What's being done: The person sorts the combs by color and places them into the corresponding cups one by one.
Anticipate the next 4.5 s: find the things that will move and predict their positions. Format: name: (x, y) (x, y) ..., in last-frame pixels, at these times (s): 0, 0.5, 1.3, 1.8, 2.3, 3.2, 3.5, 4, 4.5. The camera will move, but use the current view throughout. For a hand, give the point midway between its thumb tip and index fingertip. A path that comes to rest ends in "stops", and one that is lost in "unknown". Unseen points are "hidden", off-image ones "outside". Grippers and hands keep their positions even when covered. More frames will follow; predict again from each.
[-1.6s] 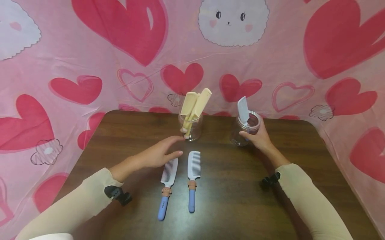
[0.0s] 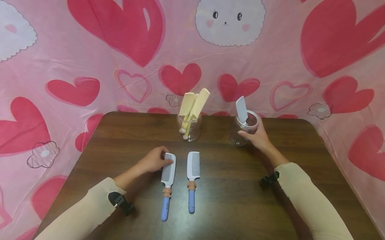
light blue comb with blue handle: (168, 187) (164, 186) (178, 158) (193, 138) (212, 114) (239, 101) (240, 104) (242, 113) (242, 116)
left hand: (169, 160) (166, 159) (168, 134) (177, 117) (192, 94) (224, 83) (226, 85) (231, 93) (234, 95)

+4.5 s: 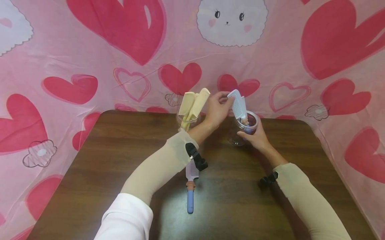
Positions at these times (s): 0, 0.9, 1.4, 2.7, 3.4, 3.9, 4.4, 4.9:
left hand: (235, 95) (237, 97) (237, 98) (202, 144) (194, 159) (195, 161) (194, 158) (193, 150)

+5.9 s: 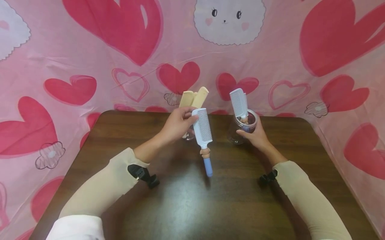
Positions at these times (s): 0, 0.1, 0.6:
light blue comb with blue handle: (204, 143) (207, 139) (221, 117)
left hand: (200, 114) (202, 110) (209, 91)

